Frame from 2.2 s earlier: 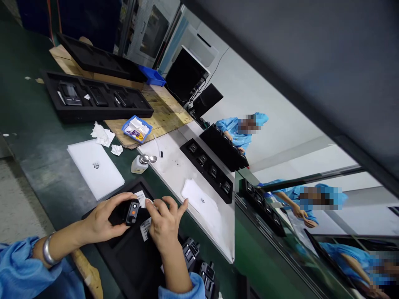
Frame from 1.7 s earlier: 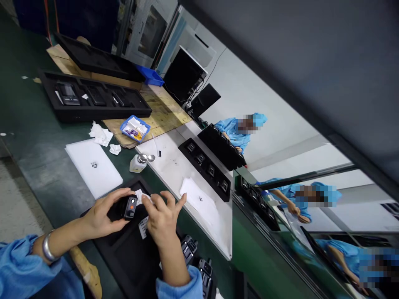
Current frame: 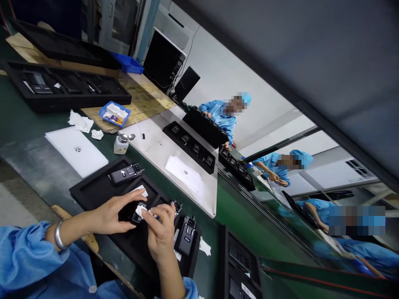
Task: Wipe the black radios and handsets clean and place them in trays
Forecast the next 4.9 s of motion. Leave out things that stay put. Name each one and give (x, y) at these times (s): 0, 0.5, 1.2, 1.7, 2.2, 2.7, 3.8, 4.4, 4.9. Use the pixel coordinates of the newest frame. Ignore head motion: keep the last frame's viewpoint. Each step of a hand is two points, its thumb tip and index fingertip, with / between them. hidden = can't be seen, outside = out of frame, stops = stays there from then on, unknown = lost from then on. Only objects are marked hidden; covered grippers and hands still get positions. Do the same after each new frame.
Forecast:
black handheld radio: (134, 213) (131, 207) (131, 209) (130, 213) (131, 212) (148, 195) stops
black handheld radio: (176, 211) (176, 211) (176, 211) (176, 211) (176, 211) (176, 211) (157, 241) (154, 242) (153, 243)
small white cleaning wipe: (142, 210) (140, 200) (150, 206) (143, 205) (144, 201) (178, 244) (180, 238) (165, 243) (160, 238)
left hand: (133, 222)/(143, 188) (132, 216)/(140, 183) (129, 219)/(135, 183) (129, 222)/(137, 190) (130, 221)/(137, 190) (156, 194)/(160, 172) (153, 251)/(168, 214) stops
right hand: (154, 217)/(142, 213) (147, 209)/(141, 198) (157, 215)/(147, 206) (155, 211)/(144, 202) (155, 210)/(143, 202) (182, 255)/(180, 241) (188, 250)/(182, 236) (182, 250)/(167, 242) (173, 245)/(161, 235)

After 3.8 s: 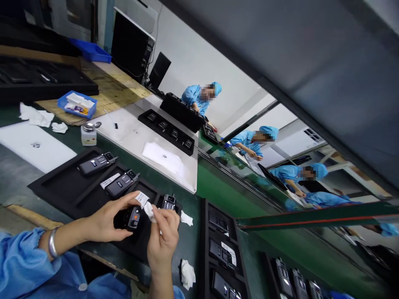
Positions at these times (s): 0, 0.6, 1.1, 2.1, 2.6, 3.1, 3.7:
black handheld radio: (130, 218) (125, 219) (124, 221) (140, 198) hidden hidden (142, 200)
black handheld radio: (168, 205) (168, 205) (168, 205) (168, 205) hidden hidden (160, 238)
small white cleaning wipe: (150, 210) (136, 218) (128, 213) (168, 246) hidden hidden (170, 229)
left hand: (128, 228)/(137, 192) (123, 229)/(134, 193) (124, 228)/(133, 192) (156, 185)/(155, 167) unknown
right hand: (158, 219)/(151, 208) (152, 220)/(137, 216) (142, 217)/(129, 210) (175, 257)/(175, 239) unknown

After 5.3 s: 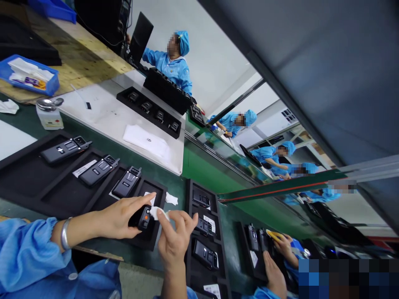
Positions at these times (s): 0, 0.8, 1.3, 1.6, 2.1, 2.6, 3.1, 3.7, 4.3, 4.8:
black handheld radio: (141, 217) (152, 201) (150, 187) stops
small white cleaning wipe: (156, 213) (136, 198) (125, 190) (85, 146) (79, 146) (75, 140) (83, 147) (80, 150) (103, 158) (101, 157)
left hand: (137, 225)/(153, 193) (156, 198)/(160, 174) (54, 186)/(57, 168) (60, 186)/(61, 165) (62, 183)/(61, 163) (63, 183)/(62, 160) (61, 181)/(61, 159) (58, 181)/(62, 161) (85, 200)/(91, 177) (80, 195)/(91, 176)

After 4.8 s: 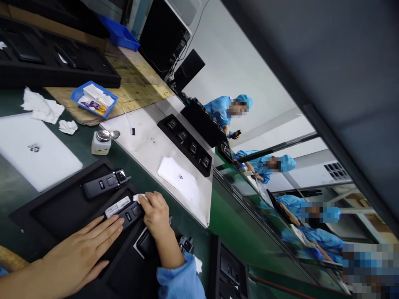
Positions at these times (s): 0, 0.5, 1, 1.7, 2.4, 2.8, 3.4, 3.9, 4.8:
small white cleaning wipe: (138, 198) (135, 196) (137, 197) (146, 215) (161, 220) (159, 215) (167, 223) (170, 228) (190, 246)
left hand: (109, 251)/(128, 230) (108, 249)/(127, 230) (106, 249)/(127, 231) (104, 248)/(127, 230) (130, 272)/(155, 258) (135, 272)/(160, 261) (136, 270)/(160, 262) (133, 270)/(158, 261) outside/(184, 292)
right hand: (147, 204)/(139, 198) (145, 201)/(137, 197) (145, 201)/(137, 196) (155, 219)/(146, 213) (169, 223)/(160, 220) (168, 219)/(159, 217) (172, 224)/(164, 222) (176, 229)/(167, 229) (197, 251)/(187, 246)

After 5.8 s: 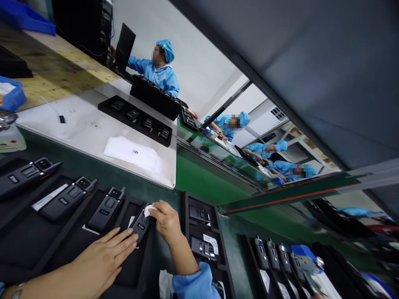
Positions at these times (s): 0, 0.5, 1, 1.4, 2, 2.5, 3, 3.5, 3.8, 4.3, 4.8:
small white cleaning wipe: (149, 210) (141, 204) (147, 228) (137, 222) (139, 225) (99, 215) (99, 210) (60, 201) (58, 200) (52, 214) (63, 194)
left hand: (117, 258)/(141, 246) (116, 259)/(140, 244) (116, 262)/(135, 249) (118, 263)/(131, 249) (120, 267)/(130, 252) (85, 266)/(96, 241) (85, 268)/(97, 243) (35, 257)/(54, 240) (36, 255)/(51, 235) (35, 254)/(52, 232) (42, 251)/(57, 226)
right hand: (156, 209)/(147, 210) (152, 206)/(142, 205) (157, 234)/(147, 225) (141, 234)/(134, 227) (144, 237)/(135, 227) (108, 223)/(97, 214) (107, 223)/(95, 215) (74, 210)/(62, 200) (65, 214)/(55, 205) (67, 216)/(57, 209) (68, 209)/(60, 200)

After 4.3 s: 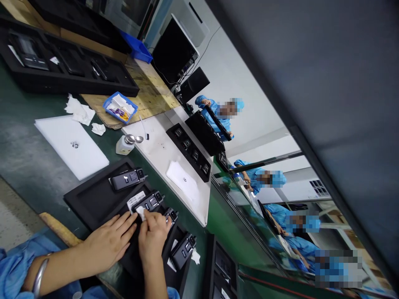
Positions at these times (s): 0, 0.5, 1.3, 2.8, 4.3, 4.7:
small white cleaning wipe: (141, 212) (147, 198) (147, 204) (127, 178) (229, 289) (208, 287)
left hand: (129, 239)/(137, 225) (132, 238)/(139, 221) (133, 238)/(138, 222) (108, 206)/(117, 192) unknown
right hand: (150, 219)/(145, 209) (149, 212)/(145, 202) (149, 215)/(145, 204) (129, 185)/(126, 176) (228, 295)/(221, 275) unknown

